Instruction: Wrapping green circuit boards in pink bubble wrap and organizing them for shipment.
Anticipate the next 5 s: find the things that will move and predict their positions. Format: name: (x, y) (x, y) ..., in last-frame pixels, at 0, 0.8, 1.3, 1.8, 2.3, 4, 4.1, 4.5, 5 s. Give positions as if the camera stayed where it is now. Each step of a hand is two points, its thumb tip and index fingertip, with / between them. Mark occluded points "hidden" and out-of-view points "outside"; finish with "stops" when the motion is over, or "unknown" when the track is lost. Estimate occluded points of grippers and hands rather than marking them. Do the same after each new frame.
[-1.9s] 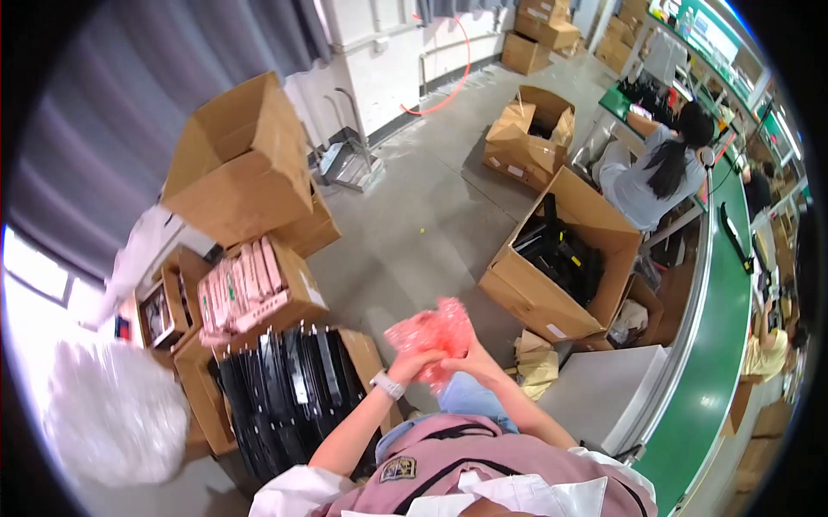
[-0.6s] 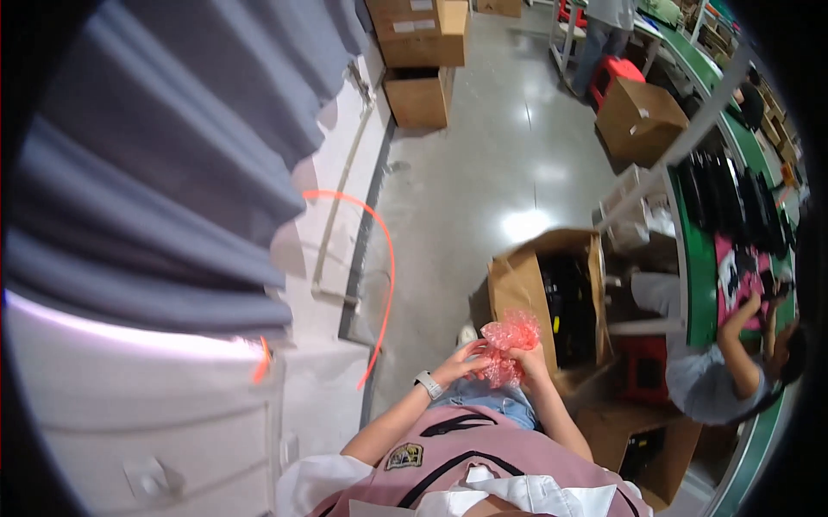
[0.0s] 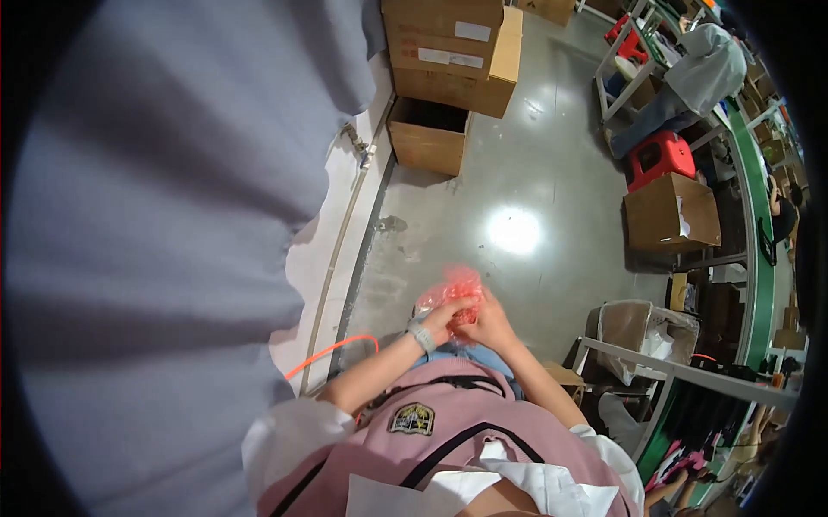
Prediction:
empty open cardboard box: (442, 32) (439, 8) (476, 30) (487, 68) (422, 220) (447, 193) stops
large cardboard carton with flaps: (472, 80) (472, 80) (472, 80) (472, 80) (472, 80) (492, 36) (492, 42) (483, 75) (461, 72)
pink bubble wrap bag: (453, 297) (452, 82) (481, 98) hidden hidden (489, 41) (502, 46) (521, 54) (535, 43)
left hand: (471, 296)/(476, 294) (456, 83)/(461, 84) (467, 90)/(477, 91) (522, 146)/(521, 144) (547, 271)/(541, 270) (494, 44)/(476, 41) (507, 47)/(488, 46) (519, 56)/(506, 53) (541, 47)/(523, 40)
right hand: (458, 320)/(461, 290) outside outside (579, 32)/(570, 32) (506, 143)/(496, 145) (536, 23)/(535, 24) (545, 30)/(541, 30) (558, 79)/(547, 73) (532, 69)/(526, 69)

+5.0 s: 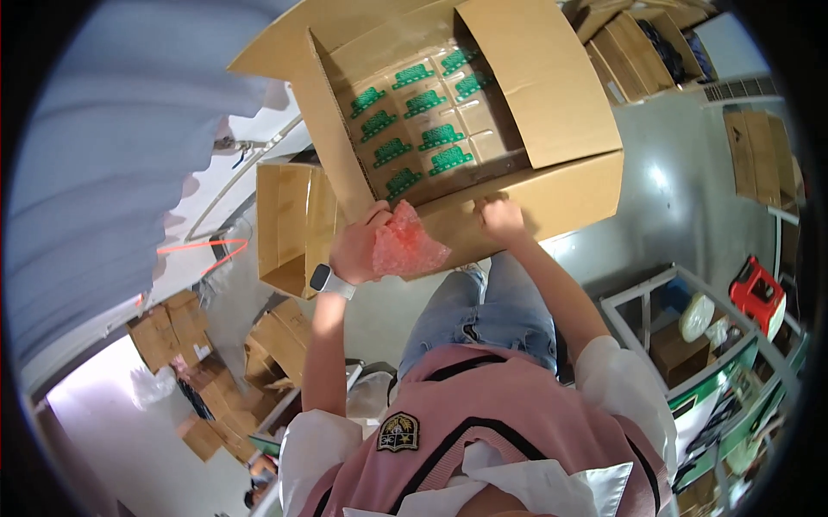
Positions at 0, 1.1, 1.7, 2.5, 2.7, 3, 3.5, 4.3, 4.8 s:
large cardboard carton with flaps: (433, 123) (452, 122) (453, 134) stops
pink bubble wrap bag: (408, 243) (319, 271) (375, 165) (515, 104) (511, 98) (493, 115) (426, 170) (381, 175) (409, 151)
small crumpled pink bubble wrap: hidden hidden hidden (557, 82) (549, 78) (539, 79) stops
green circuit board: (440, 136) (440, 136) (440, 136) hidden hidden hidden hidden (447, 153) (425, 168)
left hand: (395, 261)/(395, 222) (319, 291)/(306, 247) (385, 174)/(371, 161) (485, 101)/(484, 101) (484, 93)/(485, 88) (441, 129)/(430, 126) (407, 190)/(402, 193) (371, 187)/(366, 186) (425, 178)/(421, 155)
right hand: (488, 219)/(483, 209) (606, 150)/(616, 132) (510, 115)/(497, 85) (556, 89)/(575, 81) (545, 88)/(551, 85) (531, 98)/(525, 98) (453, 164)/(454, 167) (462, 146)/(459, 136) (438, 173)/(439, 169)

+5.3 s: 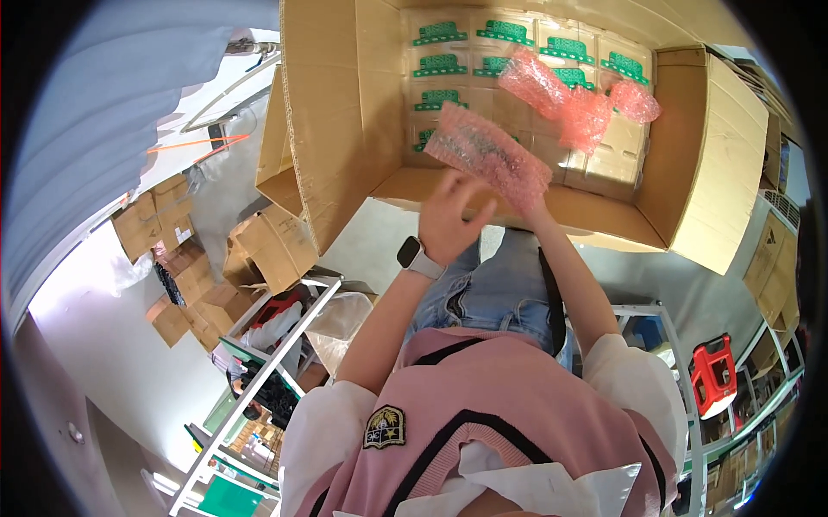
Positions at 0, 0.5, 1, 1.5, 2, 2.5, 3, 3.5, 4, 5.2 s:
pink bubble wrap bag: (489, 155) (504, 198) (460, 164) (453, 137) (483, 139) (503, 158) (510, 175) (510, 182) (724, 267) (674, 198)
green circuit board: (492, 153) hidden hidden hidden hidden hidden hidden hidden hidden (743, 293)
green circuit board: (499, 143) (499, 143) (499, 143) (513, 135) (529, 140) (511, 160) (472, 179) (469, 173) (566, 167) (620, 251)
left hand: (495, 213)/(494, 181) (472, 201)/(475, 190) (423, 185)/(423, 174) (406, 168)/(406, 159) (436, 162)/(435, 153) (463, 170)/(461, 151) (471, 196)/(469, 157) (458, 207)/(460, 152) (363, 189)/(438, 54) (649, 212)/(644, 125)
right hand: (492, 162)/(491, 143) (486, 202)/(480, 194) (518, 142)/(517, 136) (531, 147)/(530, 134) (575, 144)/(570, 130) (537, 163)/(522, 144) (592, 162)/(595, 77) (546, 178)/(525, 119) unknown

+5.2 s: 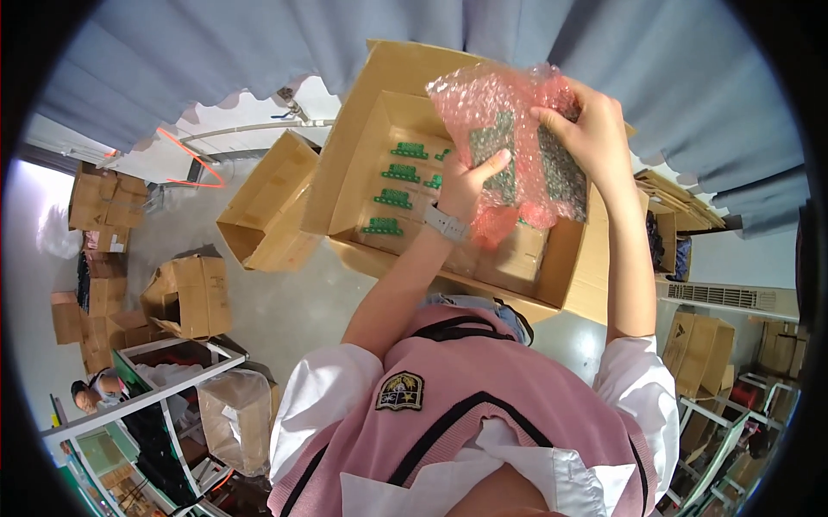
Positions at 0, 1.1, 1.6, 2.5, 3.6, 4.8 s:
pink bubble wrap bag: (511, 140) (357, 240) (369, 219) (409, 223) (400, 214) (542, 386)
green circuit board: (560, 168) (359, 258) (370, 234) hidden hidden (534, 395)
green circuit board: (493, 158) (356, 255) (366, 232) hidden hidden (538, 392)
green circuit board: (393, 199) (393, 199) (401, 199) (396, 233) (414, 236) (535, 401)
left hand: (507, 157)/(505, 135) (361, 259)/(357, 245) (365, 229)/(364, 222) (400, 226)/(402, 219) (399, 222)/(409, 220) (560, 363)/(556, 364)
right hand: (537, 111)/(543, 88) (404, 216)/(404, 203) (409, 210)/(411, 199) (437, 220)/(424, 220) (415, 247)/(427, 216) (527, 408)/(537, 397)

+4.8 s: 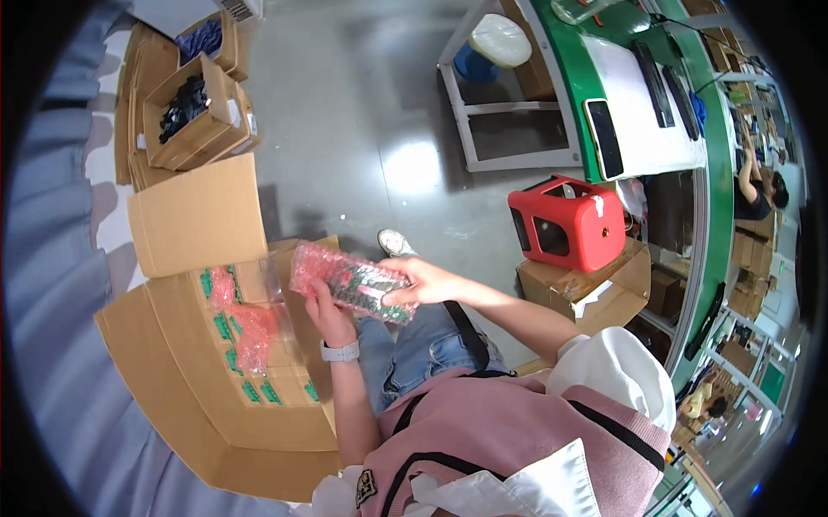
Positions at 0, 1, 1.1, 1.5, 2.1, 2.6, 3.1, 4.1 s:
pink bubble wrap bag: (352, 282) (561, 46) (563, 49) hidden hidden hidden hidden hidden
pink bubble wrap bag: (255, 323) (255, 323) (255, 323) (251, 330) (263, 364) (267, 397) (253, 390) (249, 419)
green circuit board: (233, 333) (233, 333) (233, 333) (233, 333) (233, 333) (233, 333) (222, 349) (245, 405)
left hand: (310, 279)/(319, 268) (348, 320)/(351, 320) (344, 329)/(347, 329) (330, 354)/(330, 351) (272, 381)/(264, 378) (268, 412)/(267, 413) (256, 405)/(252, 406) (249, 415)/(235, 413)
right hand: (387, 298)/(373, 273) (579, 38)/(578, 50) (519, 39)/(520, 35) (262, 320)/(260, 309) (255, 356)/(258, 353) (241, 307)/(235, 311) (225, 342)/(225, 336) (244, 392)/(240, 392)

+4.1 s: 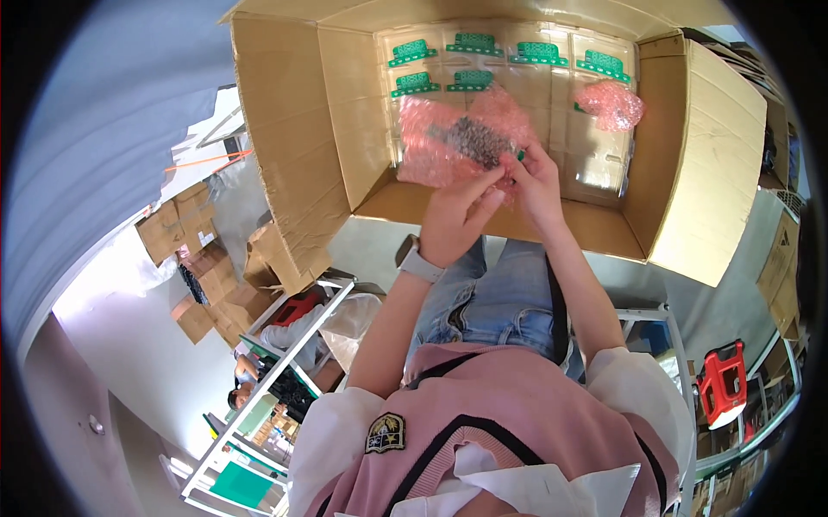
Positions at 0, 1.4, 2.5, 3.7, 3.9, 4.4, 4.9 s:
pink bubble wrap bag: (450, 142) (501, 186) (416, 130) (464, 119) (439, 138) (454, 175) (498, 185)
green circuit board: (476, 140) hidden (440, 146) hidden hidden (446, 183) (499, 218)
green circuit board: (537, 54) (537, 54) (537, 56) (473, 132) (423, 145) (450, 177) (486, 152)
left hand: (494, 194)/(493, 158) (463, 196)/(460, 188) (389, 169)/(382, 159) (481, 175)/(482, 161) (492, 191)/(492, 164) (419, 217)/(425, 151) (486, 191)/(479, 151)
right hand: (509, 155)/(505, 142) (501, 209)/(497, 193) (555, 62)/(552, 47) (475, 161)/(474, 147) (474, 170)/(469, 156) (492, 157)/(482, 151) (576, 115)/(574, 102)

